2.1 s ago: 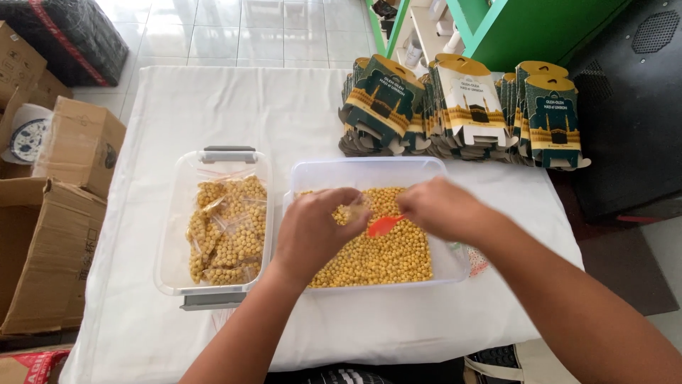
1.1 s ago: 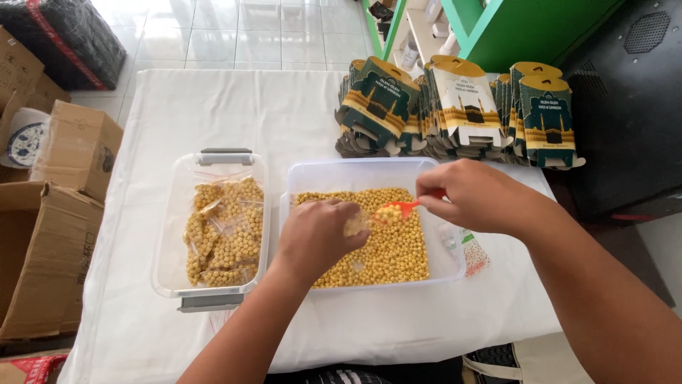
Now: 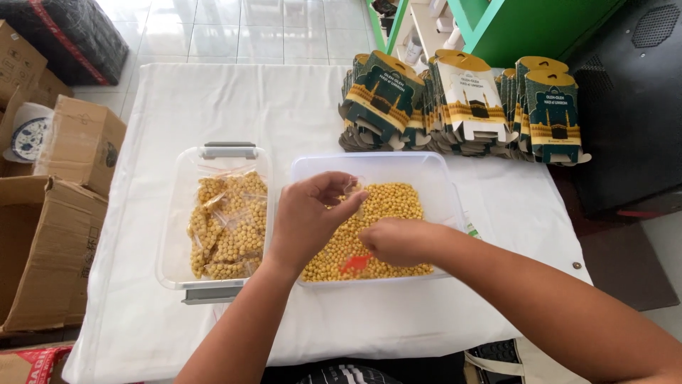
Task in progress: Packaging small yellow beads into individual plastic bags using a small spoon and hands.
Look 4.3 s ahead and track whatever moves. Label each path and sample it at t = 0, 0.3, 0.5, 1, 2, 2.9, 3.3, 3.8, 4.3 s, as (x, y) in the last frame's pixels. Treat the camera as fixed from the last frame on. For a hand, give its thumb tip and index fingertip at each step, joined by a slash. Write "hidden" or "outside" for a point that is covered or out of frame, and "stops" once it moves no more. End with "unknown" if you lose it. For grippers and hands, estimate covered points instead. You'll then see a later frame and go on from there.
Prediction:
red plastic spoon: (360, 261) (376, 247) (400, 220) (389, 191) (355, 243) stops
small clear zip bag: (346, 195) (350, 200) (353, 206) (354, 207) (359, 215) (364, 203) (365, 199) (367, 201) (369, 206)
left hand: (367, 198)/(353, 183) (370, 203)/(355, 186) (372, 208)/(358, 193) (367, 217)/(357, 196) (367, 199)/(355, 201) (358, 188)/(357, 189) (354, 184)/(355, 185) (357, 188)/(357, 192) (358, 193)/(363, 192)
right hand: (377, 256)/(383, 255) (389, 240)/(396, 245) (414, 213)/(421, 223) (415, 190)/(423, 201) (340, 248)/(359, 222) (369, 192)/(371, 193) stops

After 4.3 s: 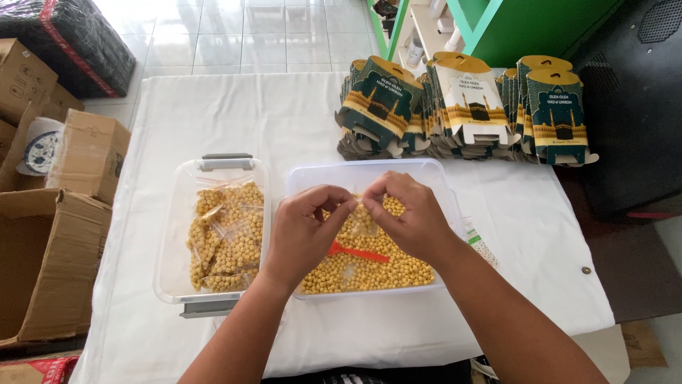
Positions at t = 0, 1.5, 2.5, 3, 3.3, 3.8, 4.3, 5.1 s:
small clear zip bag: hidden hidden (259, 337) (249, 352) (335, 212) (338, 198) (354, 195) (351, 200)
left hand: (349, 204)/(354, 203) (203, 204)/(193, 180) (250, 345)/(250, 346) (260, 336)/(254, 344) (337, 220)/(326, 201) (344, 201)/(322, 183) (355, 206)/(356, 199) (350, 207)/(350, 208)
right hand: (364, 201)/(365, 203) (354, 207)/(365, 203) (361, 212)/(371, 215) (353, 222)/(362, 220) (347, 220)/(352, 217) (355, 205)/(365, 214) (352, 208)/(359, 217) (354, 206)/(358, 217)

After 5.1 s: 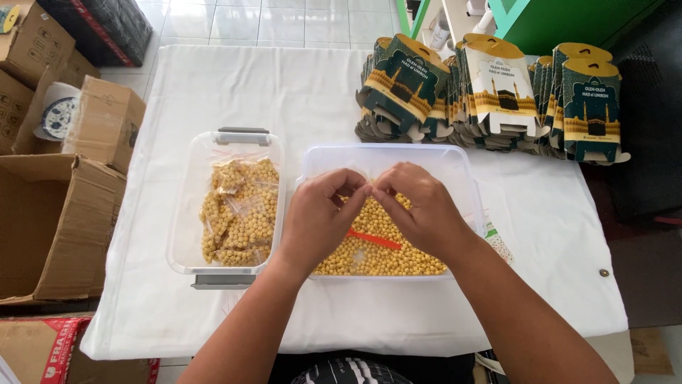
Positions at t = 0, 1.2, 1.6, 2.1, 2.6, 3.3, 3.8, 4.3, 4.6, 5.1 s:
red plastic spoon: (370, 238) (370, 238) (370, 238) (370, 238) (370, 238) (358, 239) (365, 194) (365, 226) (406, 199) (397, 178)
small clear zip bag: (370, 183) (375, 192) (377, 194) (374, 198) (374, 199) (360, 181) (355, 190) (354, 188) (356, 194) (362, 199)
left hand: (369, 192)/(368, 192) (370, 203)/(365, 207) (380, 208)/(376, 200) (382, 208)/(382, 181) (380, 207)/(380, 184) (371, 192)/(357, 167) (371, 199)/(357, 166) (368, 199)/(360, 165) (372, 201)/(364, 171) (375, 209)/(369, 179)
right hand: (373, 190)/(376, 202) (381, 195)/(386, 207) (385, 196)/(391, 195) (382, 193)/(386, 193) (383, 193)/(389, 185) (375, 249)/(373, 241) (394, 190)/(397, 197) (365, 216)/(372, 223) (421, 194)/(418, 200) (417, 168)/(430, 177)

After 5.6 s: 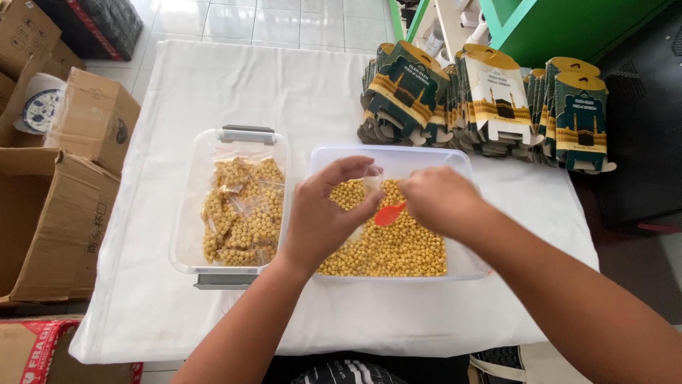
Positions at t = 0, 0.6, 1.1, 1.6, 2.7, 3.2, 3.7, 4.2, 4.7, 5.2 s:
red plastic spoon: (394, 211) (399, 214) (411, 180) (392, 212) (421, 181) (424, 158) (390, 211) (403, 228) (415, 183) (424, 184)
small clear zip bag: (368, 188) (365, 198) (371, 202) (366, 198) (371, 202) (369, 197) (372, 192) (369, 204) (371, 205) (367, 198)
left hand: (385, 196)/(374, 163) (380, 207)/(376, 176) (378, 210)/(376, 181) (379, 205)/(372, 177) (378, 213)/(376, 183) (377, 202)/(375, 179) (387, 202)/(379, 172) (378, 212)/(374, 186) (377, 213)/(374, 188) (382, 205)/(369, 184)
right hand: (412, 196)/(414, 201) (417, 211)/(414, 209) (428, 171)/(442, 182) (423, 195)/(417, 198) (432, 168)/(445, 182) (457, 156)/(465, 168) (411, 200)/(414, 201) (415, 216)/(415, 222) (426, 168)/(443, 184) (451, 176)/(449, 190)

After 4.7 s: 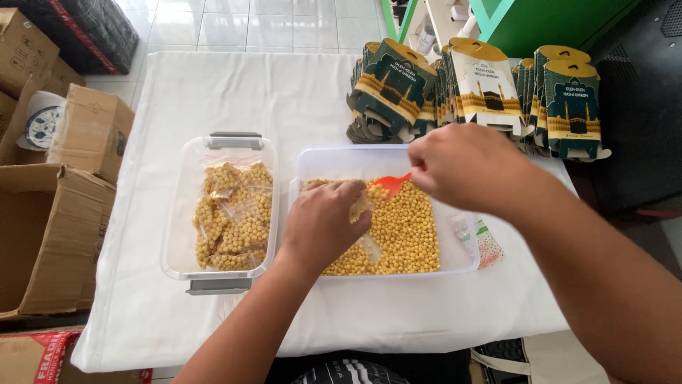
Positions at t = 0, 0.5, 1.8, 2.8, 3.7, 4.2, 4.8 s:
red plastic spoon: (397, 181) (409, 182) (373, 244) stops
small clear zip bag: (360, 206) (355, 199) (363, 195) (367, 193) (370, 197) stops
left hand: (366, 213)/(362, 188) (369, 205)/(356, 185) (359, 183)/(361, 182) (358, 182)/(360, 182) (364, 188)/(363, 188) (363, 189)/(362, 191) (352, 186)/(354, 194)
right hand: (409, 166)/(428, 181) (436, 173)/(436, 187) (369, 191)/(373, 187) (379, 190)/(380, 179) (376, 186)/(379, 189) (379, 186)/(381, 192) (382, 185)/(385, 192)

